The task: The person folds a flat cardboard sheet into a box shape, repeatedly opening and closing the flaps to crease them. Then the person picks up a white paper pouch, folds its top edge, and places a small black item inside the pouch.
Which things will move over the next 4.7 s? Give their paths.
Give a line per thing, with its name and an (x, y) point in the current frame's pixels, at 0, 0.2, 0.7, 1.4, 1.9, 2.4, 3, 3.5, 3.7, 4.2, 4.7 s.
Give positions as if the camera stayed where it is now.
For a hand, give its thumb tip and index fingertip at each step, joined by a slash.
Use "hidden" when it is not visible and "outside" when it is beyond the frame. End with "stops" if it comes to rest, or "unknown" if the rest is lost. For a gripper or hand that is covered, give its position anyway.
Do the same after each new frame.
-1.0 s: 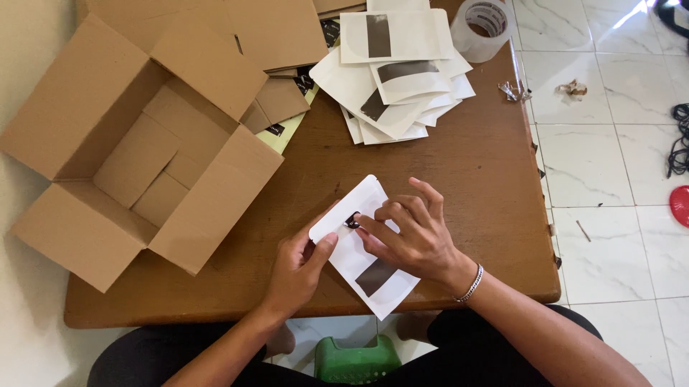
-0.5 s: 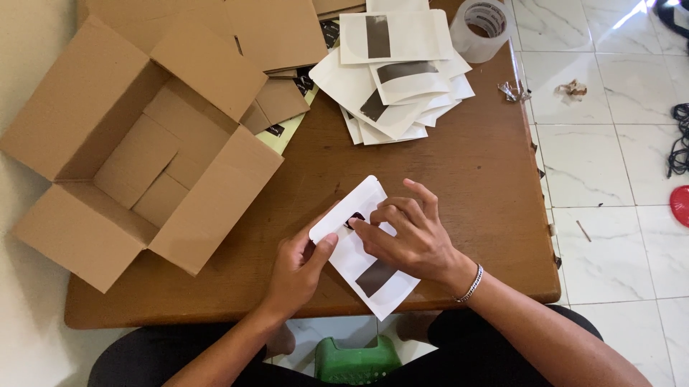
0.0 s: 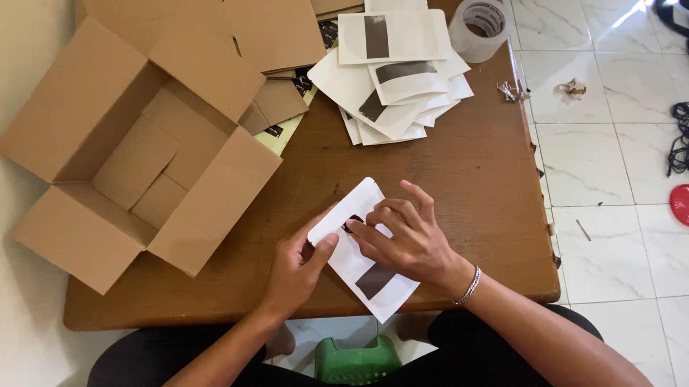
white paper pouch with window: (363, 249) (361, 252) (363, 255) (367, 257) (367, 258) (356, 257) (358, 264) (360, 265) (360, 266) (357, 267) (361, 258)
left hand: (334, 239)/(336, 209) (337, 237)/(331, 201) (337, 232)/(329, 196) (343, 233)/(330, 192) (352, 243)/(332, 196) (345, 228)/(301, 182) (344, 240)/(309, 190) (345, 243)/(316, 190) (348, 242)/(315, 191) (339, 226)/(313, 187) (347, 223)/(329, 173)
right hand: (357, 230)/(355, 229) (354, 234)/(353, 232) (351, 233)/(352, 232) (351, 237)/(366, 180) (353, 233)/(362, 191) (352, 225)/(359, 206) (352, 226)/(349, 201) (354, 223)/(349, 202) (349, 230)/(349, 201) (351, 237)/(347, 203) (361, 214)/(361, 194)

